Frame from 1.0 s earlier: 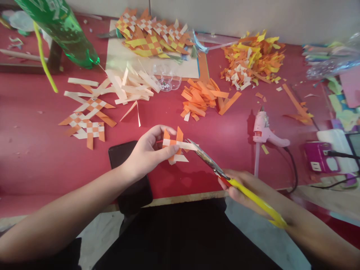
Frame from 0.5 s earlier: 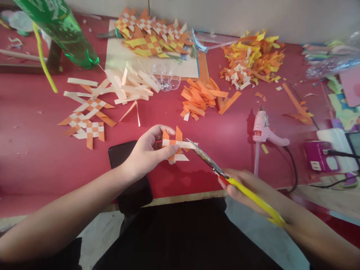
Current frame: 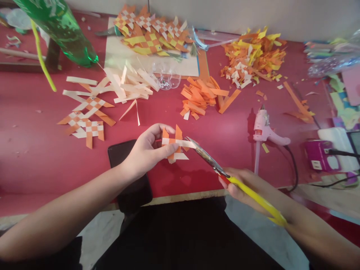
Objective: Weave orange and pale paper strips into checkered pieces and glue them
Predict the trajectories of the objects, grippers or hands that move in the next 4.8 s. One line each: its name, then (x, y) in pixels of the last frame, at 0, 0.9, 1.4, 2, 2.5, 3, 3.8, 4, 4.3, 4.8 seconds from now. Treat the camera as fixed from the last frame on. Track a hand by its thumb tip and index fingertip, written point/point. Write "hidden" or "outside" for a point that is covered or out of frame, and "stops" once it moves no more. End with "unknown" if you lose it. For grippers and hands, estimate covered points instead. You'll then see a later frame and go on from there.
orange and cream woven paper fish: (174, 144) (174, 144) (165, 126) (163, 120) stops
yellow and red handled scissors: (220, 171) (220, 172) (221, 170) (221, 178) (221, 185) (218, 178) (228, 150) (230, 145) (230, 139) (233, 135)
left hand: (179, 145)/(172, 136) (179, 145)/(172, 136) (167, 128)/(159, 116) (181, 140)/(180, 119) (193, 162)/(188, 157) (179, 143)/(186, 147) (175, 144)/(176, 139) (186, 159)/(181, 134) (201, 152)/(194, 120) (202, 153)/(195, 127)
right hand: (224, 187)/(232, 191) (222, 188)/(234, 191) (229, 182)/(237, 192) unknown

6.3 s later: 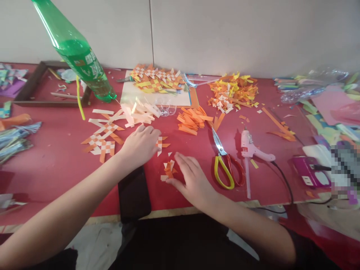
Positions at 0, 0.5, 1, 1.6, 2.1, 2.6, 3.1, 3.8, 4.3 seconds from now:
bunch of orange and cream paper offcuts: (169, 169) (166, 168) (217, 117) (226, 98) hidden hidden hidden hidden hidden
few small paper offcuts: hidden hidden (166, 176) (166, 176) (170, 174) (174, 171) (173, 170) (174, 172) (224, 99)
left hand: (157, 146)/(156, 140) (161, 136)/(160, 132) (162, 167)/(164, 163) (160, 159)/(166, 161) (155, 140)/(163, 140) (157, 139)/(163, 138) (156, 139)/(162, 138) (153, 140)/(159, 139) (163, 148)/(169, 141)
right hand: (167, 182)/(170, 158) (169, 171)/(165, 176) (214, 116)/(211, 114) (229, 99)/(219, 95) (172, 183)/(160, 176) (179, 192)/(168, 178) (185, 184)/(172, 174) (178, 171)/(172, 178) (228, 101)/(223, 102)

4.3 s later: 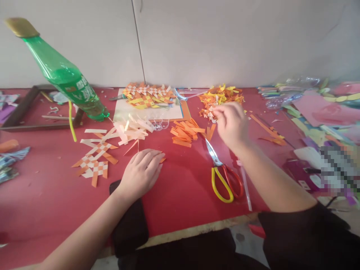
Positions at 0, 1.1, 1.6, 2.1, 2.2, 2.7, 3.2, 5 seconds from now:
clear flower-shaped plastic box: (160, 123) (159, 115) (166, 160) (167, 164) (167, 165) (169, 168) (163, 159) hidden
left hand: (158, 164)/(163, 156) (147, 156)/(147, 150) (161, 166)/(164, 159) (164, 170)/(168, 163) (164, 171)/(169, 164) (166, 174)/(170, 164) (161, 164)/(162, 158) unknown
right hand: (216, 114)/(212, 115) (172, 118)/(170, 125) (184, 171)/(176, 174) (178, 178)/(177, 182) (178, 178)/(178, 182) (177, 182)/(179, 186) (185, 184)/(181, 184) (188, 183)/(183, 181)

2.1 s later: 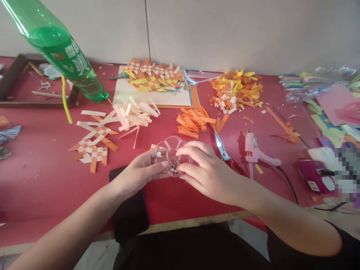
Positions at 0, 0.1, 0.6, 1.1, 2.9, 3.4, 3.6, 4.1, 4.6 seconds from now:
clear flower-shaped plastic box: (172, 155) (172, 156) (173, 159) (168, 149) hidden (170, 118) stops
left hand: (169, 162)/(173, 154) (169, 163)/(174, 155) (171, 167)/(174, 155) (165, 155)/(166, 148) unknown
right hand: (184, 171)/(182, 175) (183, 171)/(182, 175) (181, 175)/(184, 179) (189, 176)/(184, 176) (192, 176)/(187, 173) (196, 168)/(190, 166) (194, 166)/(188, 166) (191, 163)/(187, 164) (192, 163)/(188, 165)

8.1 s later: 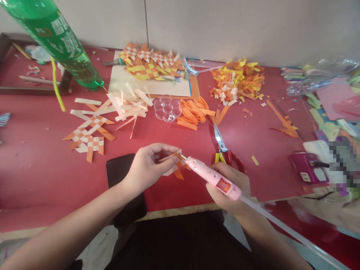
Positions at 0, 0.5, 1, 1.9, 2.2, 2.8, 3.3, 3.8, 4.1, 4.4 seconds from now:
orange and cream woven paper fish: (179, 161) (175, 156) (173, 154) (177, 160) (177, 160) (178, 161) stops
pink hot glue gun: (214, 178) (244, 143) stops
tiny googly eye: hidden hidden (191, 163) (182, 157) (181, 155) (181, 155) (181, 154) (184, 156) (180, 154) (177, 153)
left hand: (181, 157)/(178, 153) (175, 152)/(174, 147) (172, 149)/(170, 144) (175, 155)/(176, 148) (176, 157)/(178, 150) (177, 158)/(179, 151) (176, 159)/(179, 153) (178, 159)/(176, 143) (177, 161)/(175, 144) (177, 163)/(176, 144)
right hand: (214, 177)/(211, 178) (256, 150)/(250, 142) (195, 161)/(195, 163) (187, 156)/(185, 160) (186, 155)/(183, 157) (187, 158)/(184, 158) (186, 158)/(184, 157) (185, 161)/(184, 155) (184, 160)/(184, 158) (183, 159)/(185, 160)

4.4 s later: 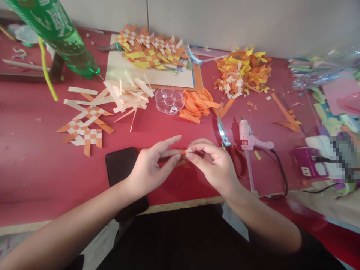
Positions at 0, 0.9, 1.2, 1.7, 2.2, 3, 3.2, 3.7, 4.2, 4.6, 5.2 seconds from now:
orange and cream woven paper fish: (183, 157) (179, 143) (179, 141) (179, 146) (179, 146) hidden hidden hidden hidden hidden hidden
clear flower-shaped plastic box: (170, 100) (170, 100) (170, 100) (170, 100) (168, 101) (183, 133) (185, 135) (186, 138) (186, 141) stops
tiny googly eye: (180, 146) (169, 142) (170, 143) (172, 147) (172, 147) hidden hidden hidden hidden hidden hidden
left hand: (181, 157)/(179, 137) (177, 147)/(169, 133) (175, 148)/(167, 130) (148, 131)/(143, 123) (156, 126)/(153, 120) (168, 140)/(174, 133) (169, 142)/(175, 135) (172, 144)/(179, 137) (176, 147)/(184, 140) stops
right hand: (187, 153)/(188, 153) (189, 151)/(191, 136) (189, 144)/(193, 133) (190, 117)/(186, 120) (181, 112)/(176, 119) (188, 157)/(191, 152) (188, 159)/(191, 153) (189, 159)/(194, 157) (191, 158)/(193, 160) (191, 154)/(193, 159) (188, 158)/(192, 161)

